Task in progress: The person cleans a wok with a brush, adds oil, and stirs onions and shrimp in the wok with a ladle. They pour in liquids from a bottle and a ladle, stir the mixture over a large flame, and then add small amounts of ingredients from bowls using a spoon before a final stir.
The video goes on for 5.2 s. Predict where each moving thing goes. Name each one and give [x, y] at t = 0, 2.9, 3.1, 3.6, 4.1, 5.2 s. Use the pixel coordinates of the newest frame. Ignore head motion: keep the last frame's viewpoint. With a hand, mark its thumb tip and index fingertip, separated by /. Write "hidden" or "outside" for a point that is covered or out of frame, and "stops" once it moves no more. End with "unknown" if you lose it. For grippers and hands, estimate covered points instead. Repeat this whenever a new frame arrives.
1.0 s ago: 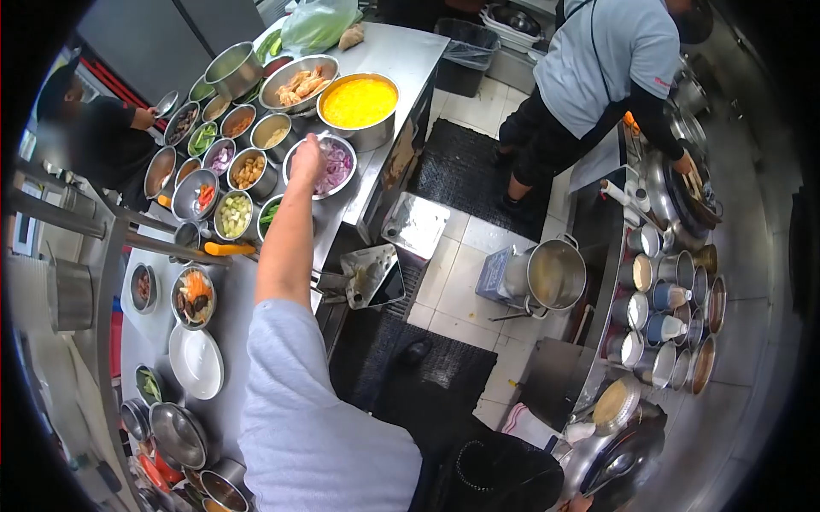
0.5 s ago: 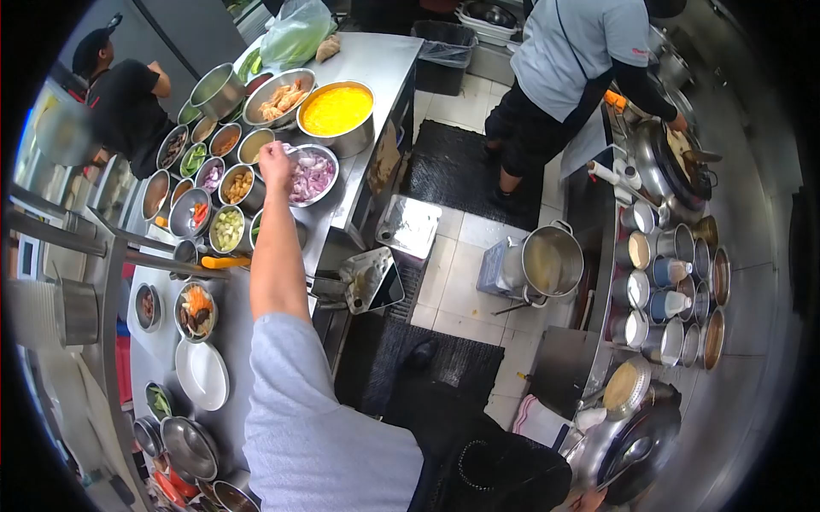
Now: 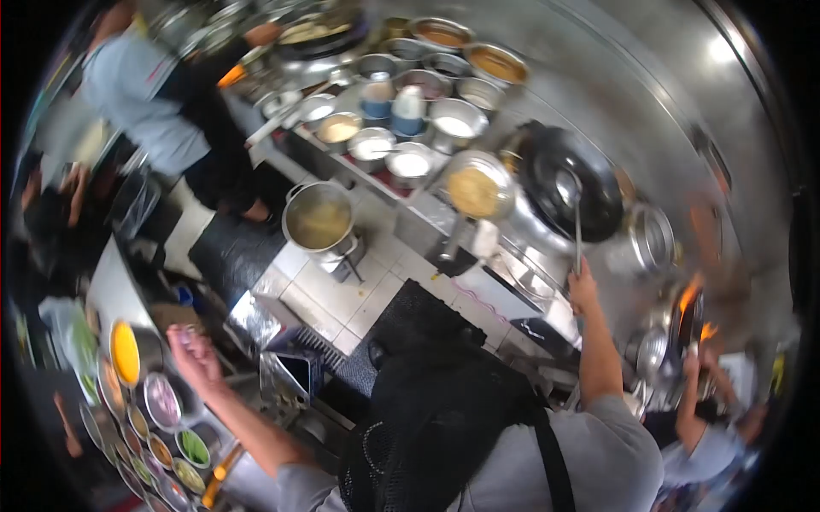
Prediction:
long steel ladle with wooden handle: [578, 230] [588, 246] [597, 240] [607, 249] [616, 242] hidden
steel shrimp bowl: [110, 388] [117, 367] [270, 256] [569, 166] [547, 140] hidden
pile of shrimp: [111, 384] [117, 362] [269, 250] [534, 166] [568, 195] [568, 195]
handful of chopped red onion: [191, 342] hidden [565, 190] [565, 190] hidden hidden
left hand: [174, 327]/[179, 322] [140, 406]/[132, 400] [260, 324]/[249, 311] [544, 179]/[544, 161] [525, 161]/[522, 151] unknown
right hand: [571, 272]/[583, 254] [611, 288]/[610, 272] [600, 278]/[605, 269] [604, 294]/[611, 278] [609, 285]/[616, 270] unknown

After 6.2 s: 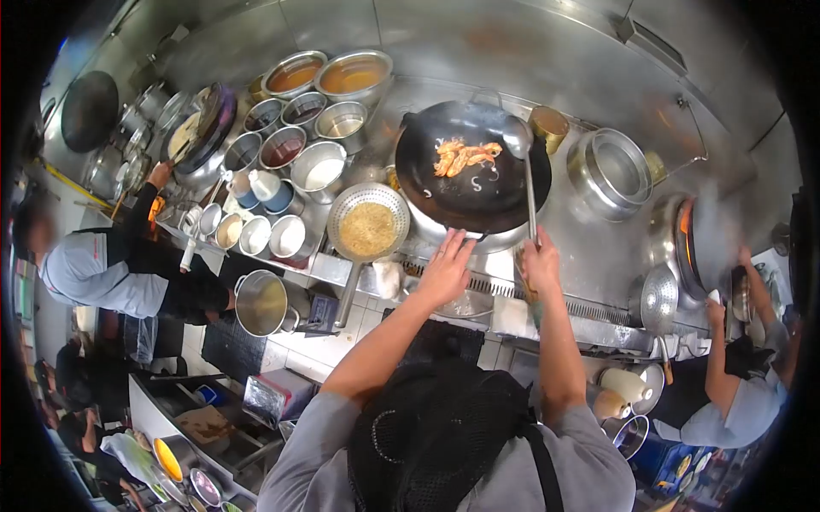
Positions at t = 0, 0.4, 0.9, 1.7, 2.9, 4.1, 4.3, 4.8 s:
long steel ladle with wooden handle: [530, 198] [504, 213] [444, 150] [302, 123] [525, 220] [588, 220] [632, 209] [647, 204]
pile of shrimp: [465, 156] [458, 193] [471, 183] stops
white cloth: [387, 278] [389, 275] [392, 272] [343, 260] [456, 238] [450, 249] [422, 275] [431, 259]
left hand: [463, 267]/[470, 238] [408, 274]/[397, 248] [398, 281]/[379, 270] [344, 255]/[343, 243] [464, 223]/[466, 224] [441, 238]/[451, 238] [410, 261]/[424, 260] [417, 243]/[432, 242]
right hand: [527, 242]/[536, 227] [557, 266]/[551, 241] [453, 211]/[465, 186] [307, 141]/[311, 134] [584, 268]/[565, 242] [591, 287]/[601, 265] [624, 244]/[634, 232] [649, 210]/[647, 216]

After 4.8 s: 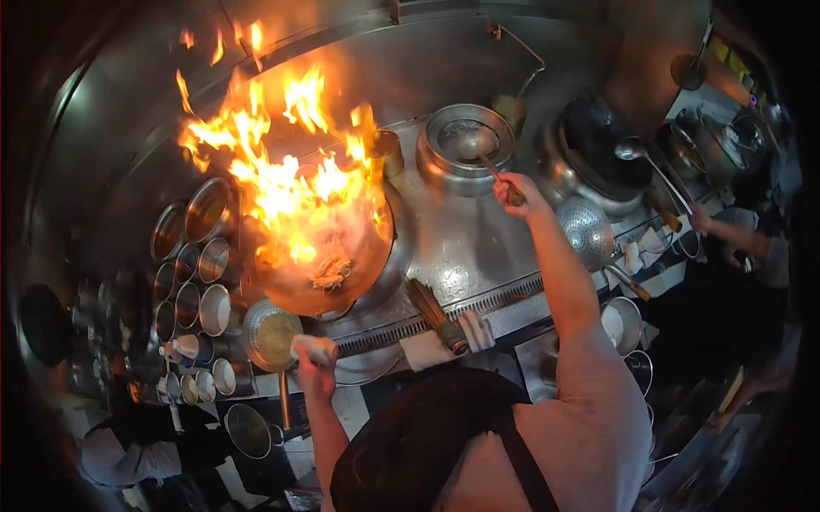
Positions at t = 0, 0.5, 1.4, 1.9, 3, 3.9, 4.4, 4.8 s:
long steel ladle with wooden handle: [492, 168] [431, 226] [490, 173] [490, 169] [497, 171] [518, 147] [520, 147] [524, 150]
white cloth: [314, 349] [322, 319] [306, 375] [308, 361] [300, 390] [306, 374] stops
left hand: [297, 343]/[312, 333] [323, 311]/[323, 307] [288, 369]/[300, 360] [290, 355]/[303, 345] [302, 384]/[291, 376] [314, 378]/[294, 372] [317, 394]/[294, 394] [339, 415]/[319, 416]
right hand: [498, 171]/[498, 179] [466, 235]/[467, 242] [491, 194]/[498, 183] [502, 171]/[504, 176] [498, 192]/[498, 186] [531, 142]/[533, 150] [530, 145]/[533, 152] [535, 146]/[539, 154]

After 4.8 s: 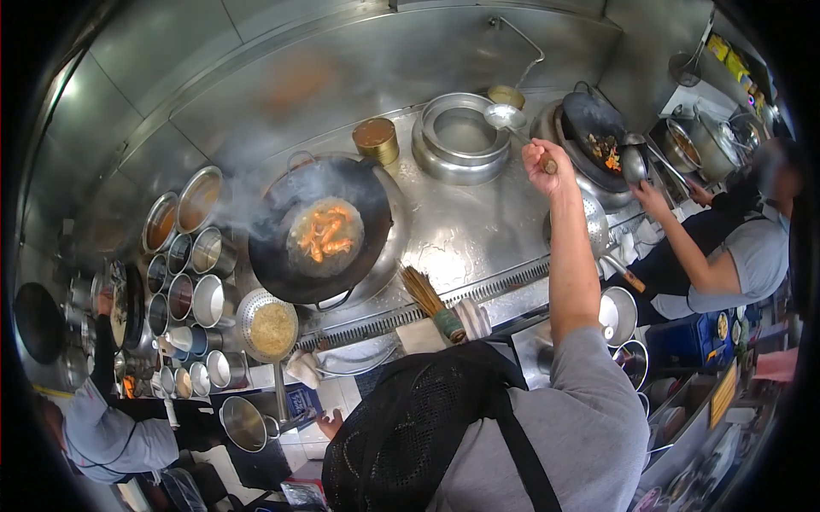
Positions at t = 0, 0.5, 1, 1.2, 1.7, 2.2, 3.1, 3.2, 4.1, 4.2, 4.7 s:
long steel ladle with wooden handle: [523, 138] [525, 140] [460, 186] [405, 218] [380, 248] [169, 308] [151, 322] [148, 321] [211, 288] [269, 279] [370, 302]
squeeze bottle of dark sauce: [184, 338] [184, 338] [184, 338] [184, 338] [184, 338] [184, 338] [182, 339] [178, 342] [193, 391] [205, 379] [285, 304]
left hand: [335, 405]/[314, 407] [339, 409]/[322, 413] [330, 340]/[308, 327] [348, 316]/[325, 298] [234, 394]/[220, 391] [198, 335]/[173, 351] [189, 334]/[173, 348] [183, 336]/[167, 351] [195, 389]/[175, 379] [204, 378]/[189, 359] [295, 301]/[289, 289]
right hand: [534, 135]/[538, 143] [536, 138]/[541, 145] [497, 191]/[497, 193] [443, 233]/[438, 218] [439, 287]/[421, 262] [189, 324]/[188, 304] [157, 327]/[161, 316] [155, 326]/[159, 314] [246, 313]/[242, 292] [315, 321]/[305, 292] [432, 358]/[421, 325]

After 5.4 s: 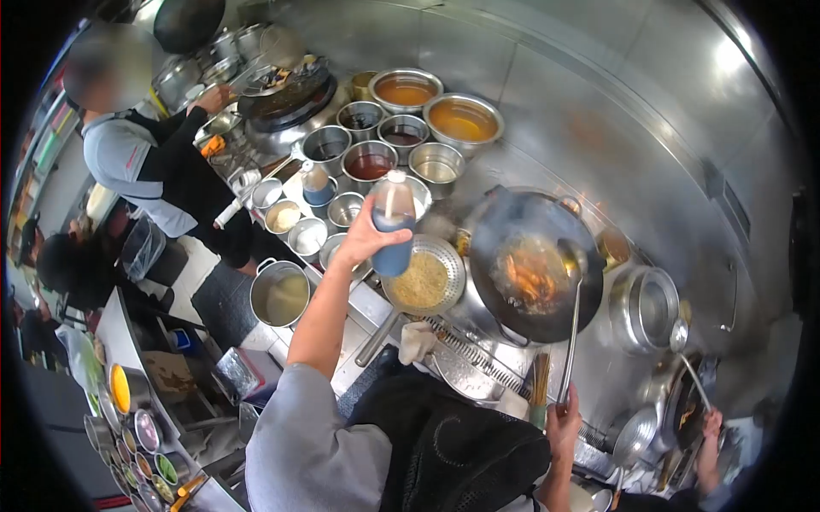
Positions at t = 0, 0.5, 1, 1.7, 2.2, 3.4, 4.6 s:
long steel ladle with wooden handle: [573, 335] [419, 154] [370, 139] [367, 130] [500, 188] [547, 332] [563, 342]
pile of shrimp: [530, 278] [530, 278] [530, 278] [530, 278] [530, 278] [523, 261] [535, 272]
squeeze bottle of dark sauce: [392, 227] [345, 191] [346, 198] stops
squeeze bottle of dark sauce: [316, 184] [316, 184] [316, 184] [316, 184] [316, 184] [277, 158] [375, 266]
left hand: [413, 233]/[388, 192] [356, 195]/[326, 175] [356, 293]/[344, 263] [356, 270]/[346, 249] [318, 193]/[294, 187] [286, 156]/[264, 139] [376, 274]/[363, 228]
right hand: [553, 406]/[570, 381] [425, 206]/[438, 185] [368, 159]/[382, 146] [372, 145]/[377, 141] [513, 246]/[518, 227] [533, 380]/[549, 362] [556, 380]/[560, 367]

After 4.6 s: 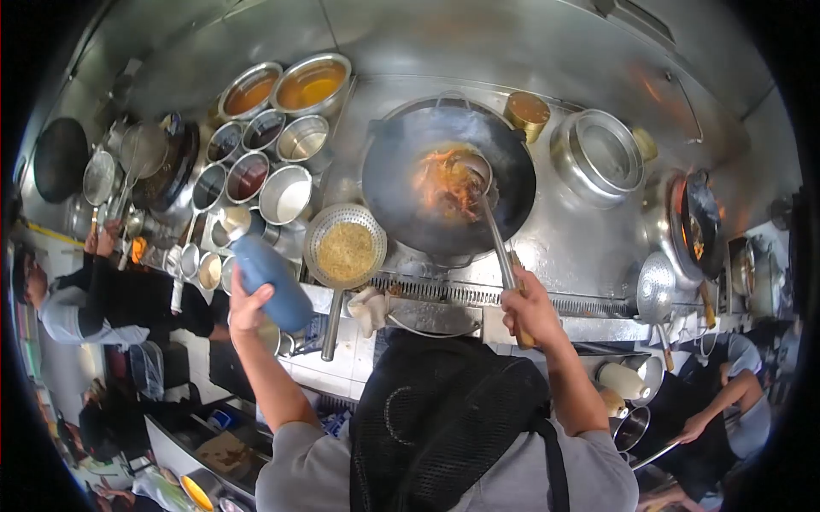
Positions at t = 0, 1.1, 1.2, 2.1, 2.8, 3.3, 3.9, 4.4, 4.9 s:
long steel ladle with wooden handle: [498, 243] [462, 237] [441, 243] [476, 223] [545, 223] [194, 307] [195, 411] [163, 359] [176, 363]
pile of shrimp: [447, 182] [419, 173] [415, 174] [443, 181] stops
squeeze bottle of dark sauce: [269, 278] [201, 220] [207, 219] [214, 226] stops
left hand: [270, 285]/[248, 250] [209, 204]/[187, 215] [218, 207]/[195, 215] [464, 295]/[466, 261] [480, 278]/[475, 236] [204, 268]/[220, 272] [174, 420]/[189, 421] [149, 356]/[159, 359] [161, 361]/[171, 365]
right hand: [510, 289]/[512, 271] [462, 297]/[476, 268] [444, 295]/[459, 273] [499, 259]/[494, 230] [555, 295]/[550, 280] [385, 309]/[353, 284] [238, 282]/[244, 270] [226, 258]/[231, 256] [237, 269]/[238, 265]

